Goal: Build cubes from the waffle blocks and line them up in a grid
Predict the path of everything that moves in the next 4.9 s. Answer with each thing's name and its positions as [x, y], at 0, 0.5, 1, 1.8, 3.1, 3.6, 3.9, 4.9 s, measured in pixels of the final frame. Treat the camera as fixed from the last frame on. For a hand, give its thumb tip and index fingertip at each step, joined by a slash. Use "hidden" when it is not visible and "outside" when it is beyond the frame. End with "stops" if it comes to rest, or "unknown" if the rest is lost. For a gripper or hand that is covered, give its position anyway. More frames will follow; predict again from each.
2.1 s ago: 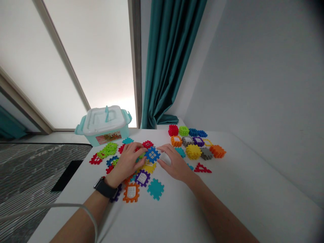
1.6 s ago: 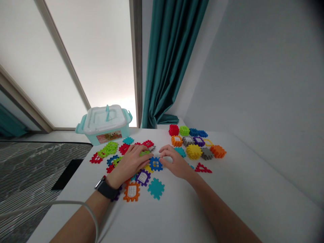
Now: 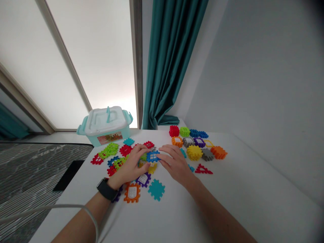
blue window waffle tile: [153, 157] [155, 159] [154, 158] [154, 155] [194, 152] [206, 146] [210, 135] [204, 133]
left hand: [149, 163]/[153, 154] [150, 154]/[147, 161] [150, 152]/[147, 160] [150, 163]/[149, 151] [193, 160]/[189, 149] [201, 154]/[199, 141] [196, 148]/[196, 142] [192, 148]/[196, 145]
right hand: [160, 160]/[155, 159] [159, 154]/[159, 163] [159, 155]/[158, 157] [157, 163]/[155, 153] [196, 159]/[196, 152] [211, 152]/[208, 147] [214, 140]/[211, 136] [207, 137]/[205, 134]

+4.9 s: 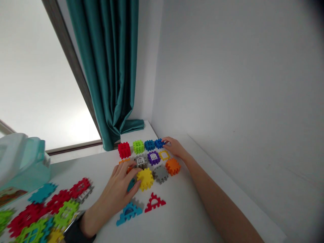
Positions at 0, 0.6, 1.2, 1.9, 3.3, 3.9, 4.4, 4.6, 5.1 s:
left hand: [137, 180]/[141, 172] [137, 181]/[142, 173] [137, 181]/[141, 173] [136, 182]/[142, 174] [100, 196]/[103, 186] outside/[24, 242] outside outside/[35, 234] outside/[44, 229]
right hand: [164, 146]/[161, 143] [162, 148]/[160, 141] [162, 147]/[158, 144] [162, 146]/[158, 142] [126, 195]/[120, 193] outside outside outside outside

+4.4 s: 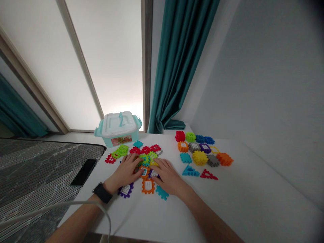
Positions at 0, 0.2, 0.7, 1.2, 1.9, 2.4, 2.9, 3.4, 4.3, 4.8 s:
lime green window waffle tile: hidden hidden hidden hidden [138, 159] [154, 162] [155, 160] [156, 163] [158, 167] [158, 162]
left hand: [142, 169]/[144, 162] [143, 162]/[146, 158] [145, 164]/[147, 159] [143, 161]/[144, 159] [143, 157]/[145, 156] [148, 159]/[149, 155] [152, 165]/[150, 154] [150, 168]/[152, 155] [153, 163]/[152, 168] [151, 162]/[150, 167]
right hand: [154, 178]/[149, 170] [157, 178]/[152, 168] [157, 177]/[152, 168] [158, 177]/[152, 168] [159, 173]/[153, 165] [160, 165]/[160, 168] [163, 163]/[162, 167] [166, 165]/[159, 162] [161, 164]/[159, 166] [163, 163]/[162, 160]

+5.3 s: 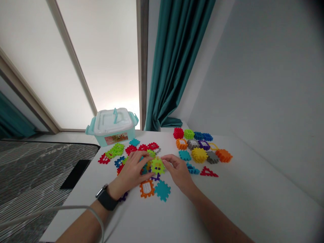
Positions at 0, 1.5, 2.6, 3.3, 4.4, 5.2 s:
lime green window waffle tile: [157, 167] [156, 162] [195, 144] [190, 133] stops
left hand: [152, 173]/[153, 160] [153, 170]/[151, 157] [181, 149]/[183, 143] [177, 156]/[179, 156] stops
right hand: [163, 161]/[160, 161] [158, 170]/[157, 159] [199, 150]/[196, 144] [195, 135]/[192, 132] stops

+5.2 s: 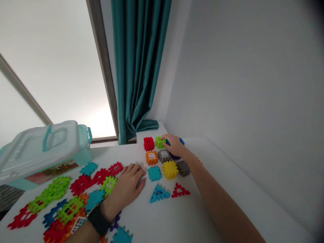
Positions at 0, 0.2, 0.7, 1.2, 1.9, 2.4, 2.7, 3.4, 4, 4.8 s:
red window waffle tile: [23, 217] [23, 217] [23, 217] [23, 217] hidden hidden hidden [57, 206] [57, 200] [107, 199]
lime green waffle tile: [40, 202] [40, 202] [40, 202] [40, 202] [50, 199] [59, 197] [62, 203] [45, 218] stops
lime green waffle tile: [59, 186] [59, 186] [59, 186] [59, 186] [59, 186] [76, 180] [75, 181] [74, 184] stops
left hand: [143, 180]/[145, 178] [143, 180]/[145, 178] [134, 177]/[136, 172] [82, 196]/[87, 191] [57, 211]/[67, 190] [66, 199]/[72, 184] [77, 199]/[82, 183] [52, 213]/[62, 201] [49, 216]/[52, 205] [98, 212]/[96, 204]
right hand: [164, 145]/[161, 141] [163, 147]/[159, 144] [149, 159]/[145, 157] [115, 179]/[111, 180] [85, 202]/[80, 197] [103, 200]/[96, 193] [111, 203]/[102, 193] [114, 213]/[106, 205] [114, 214]/[105, 207] [115, 205]/[109, 204]

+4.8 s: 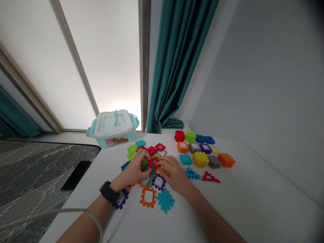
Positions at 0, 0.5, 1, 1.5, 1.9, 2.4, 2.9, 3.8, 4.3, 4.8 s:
red window waffle tile: [154, 164] [158, 165] [158, 166] [155, 161] [158, 167] [157, 162] [156, 162] [156, 163] [159, 169] [157, 166]
left hand: [149, 169]/[150, 163] [154, 172]/[156, 158] [153, 172]/[155, 160] [152, 168]/[153, 157] [152, 171]/[157, 158] [147, 163]/[152, 156] [152, 169]/[152, 157] [154, 170]/[153, 159] [153, 165]/[152, 171] [152, 162]/[150, 170]
right hand: [160, 168]/[156, 167] [163, 162]/[161, 161] [164, 162]/[161, 160] [162, 166]/[159, 156] [164, 163]/[161, 161] [162, 164]/[160, 156] [161, 165]/[160, 159] [161, 169]/[156, 162] [164, 163]/[165, 167] [164, 162]/[162, 164]

